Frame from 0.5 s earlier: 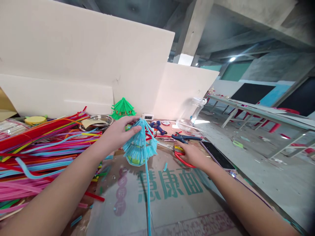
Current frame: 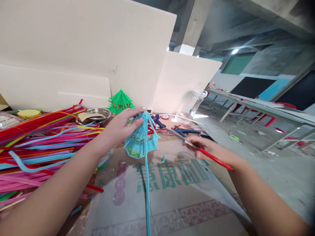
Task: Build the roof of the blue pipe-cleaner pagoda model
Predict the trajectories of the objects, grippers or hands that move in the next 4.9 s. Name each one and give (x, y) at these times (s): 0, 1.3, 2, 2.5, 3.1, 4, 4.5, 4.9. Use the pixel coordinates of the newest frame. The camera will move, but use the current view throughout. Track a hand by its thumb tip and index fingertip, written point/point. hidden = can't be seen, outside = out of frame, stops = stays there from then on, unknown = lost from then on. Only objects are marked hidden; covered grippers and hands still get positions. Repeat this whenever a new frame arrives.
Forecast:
red and yellow handled scissors: (195, 147) (180, 157) (180, 156) (180, 158) (174, 153) (175, 152) (196, 156) (185, 153)
long light blue pipe cleaner: (147, 178) (149, 186) (147, 187) (136, 205) stops
left hand: (144, 119)/(144, 110) (150, 125)/(154, 115) (150, 124)/(154, 114) (147, 122)/(150, 112) (141, 119)/(141, 109) (140, 117)/(139, 110) (140, 117)/(141, 110) (141, 118)/(143, 110)
right hand: (192, 155)/(186, 147) (180, 171)/(175, 159) (178, 167)/(173, 158) (180, 165)/(170, 159) (182, 156)/(171, 150) (184, 155)/(173, 148) (193, 163)/(183, 152) (187, 165)/(177, 159)

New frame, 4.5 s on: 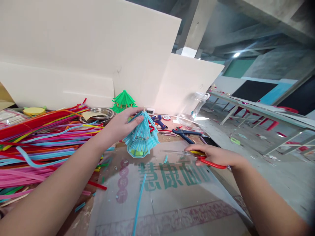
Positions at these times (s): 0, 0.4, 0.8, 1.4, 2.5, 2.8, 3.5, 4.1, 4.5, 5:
blue pipe-cleaner pagoda: (141, 136) (142, 136) (145, 137) (147, 137) (147, 138) (146, 138) (147, 139) (146, 139) (145, 139) (144, 135)
red and yellow handled scissors: (198, 157) (188, 154) (181, 150) (177, 150) (172, 150) (170, 151) (170, 152) (168, 151) (168, 151) (180, 151)
left hand: (144, 117)/(144, 110) (145, 118)/(147, 111) (150, 120)/(152, 113) (152, 122)/(155, 114) (154, 123)/(157, 114) (152, 123)/(155, 115) (154, 125)/(158, 116) (154, 124)/(156, 115) (153, 124)/(155, 115) (141, 135)/(144, 109)
right hand: (195, 164)/(185, 153) (190, 165)/(180, 159) (183, 161)/(175, 151) (177, 160)/(172, 153) (170, 159)/(165, 155) (171, 164)/(162, 151) (171, 160)/(161, 155) (170, 159)/(161, 154) (171, 159)/(160, 153) (182, 159)/(170, 153)

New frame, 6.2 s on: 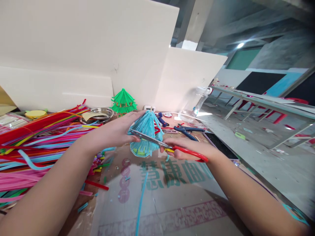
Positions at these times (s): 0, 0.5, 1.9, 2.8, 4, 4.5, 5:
red and yellow handled scissors: (169, 146) (168, 147) (166, 168) stops
dark blue hot glue gun: (161, 119) (161, 119) (161, 119) (161, 119) (162, 115) (173, 103) (189, 108)
long light blue pipe cleaner: (141, 203) (141, 203) (141, 203) (155, 174) (151, 163) stops
left hand: (141, 138)/(148, 112) (141, 139)/(148, 112) (146, 119)/(145, 108) (146, 115)/(143, 106) (145, 115)/(146, 109) stops
right hand: (174, 156)/(162, 153) (166, 154)/(163, 152) (166, 156)/(165, 158) (148, 146)/(148, 148) (163, 121)/(165, 119) (174, 107)/(174, 111) (181, 116)/(175, 117)

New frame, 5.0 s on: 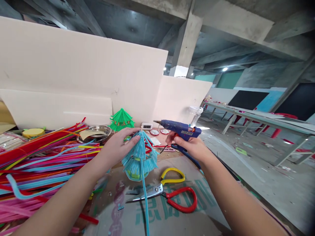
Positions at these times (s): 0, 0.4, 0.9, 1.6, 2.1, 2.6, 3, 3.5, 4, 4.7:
dark blue hot glue gun: (181, 130) (173, 138) (171, 138) (171, 139) (171, 139) (171, 140) (171, 140) (171, 141) stops
right hand: (174, 138)/(169, 138) (166, 144)/(168, 150) (165, 143)/(164, 140) (163, 145)/(161, 138) (162, 145)/(163, 140) (162, 146)/(165, 141) (162, 146)/(166, 144) (163, 149)/(163, 141) (163, 150)/(162, 138) (167, 152)/(165, 144)

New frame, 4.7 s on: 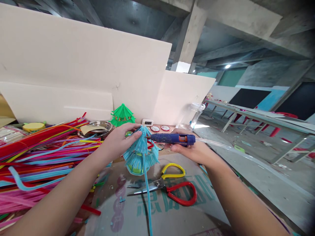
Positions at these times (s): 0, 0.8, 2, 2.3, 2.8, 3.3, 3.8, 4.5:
dark blue hot glue gun: (173, 139) (172, 142) (171, 146) (172, 143) (173, 140) (176, 136) (179, 134) (162, 124)
left hand: (143, 131)/(143, 126) (143, 132)/(143, 127) (144, 132)/(143, 127) (143, 132)/(143, 127) (144, 132)/(143, 127) (145, 133)/(144, 128) (142, 131)/(144, 127) (134, 137)/(137, 135)
right hand: (169, 147)/(167, 140) (167, 150)/(169, 142) (168, 155)/(170, 148) (167, 151)/(170, 143) (167, 147)/(171, 139) (169, 144)/(169, 135) (173, 140)/(171, 132) (161, 127)/(162, 127)

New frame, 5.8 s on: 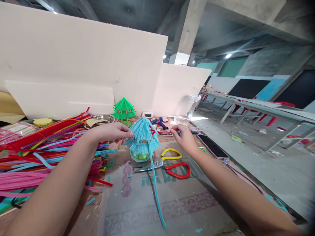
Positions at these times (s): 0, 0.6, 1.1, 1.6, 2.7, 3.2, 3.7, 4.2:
long light blue pipe cleaner: (154, 172) (154, 173) (159, 158) (159, 157) (161, 155) (159, 156) (156, 157) (161, 157)
left hand: (134, 136)/(126, 141) (138, 118)/(137, 121) (140, 113)/(142, 114) (144, 112)/(145, 112) (146, 115)/(145, 115) (145, 117)/(144, 116) stops
right hand: (171, 130)/(170, 131) (148, 164)/(153, 169) (153, 142)/(157, 147) (154, 137)/(156, 144) (151, 136)/(158, 143) (152, 137)/(161, 147) (154, 143)/(152, 152) (154, 142)/(155, 150)

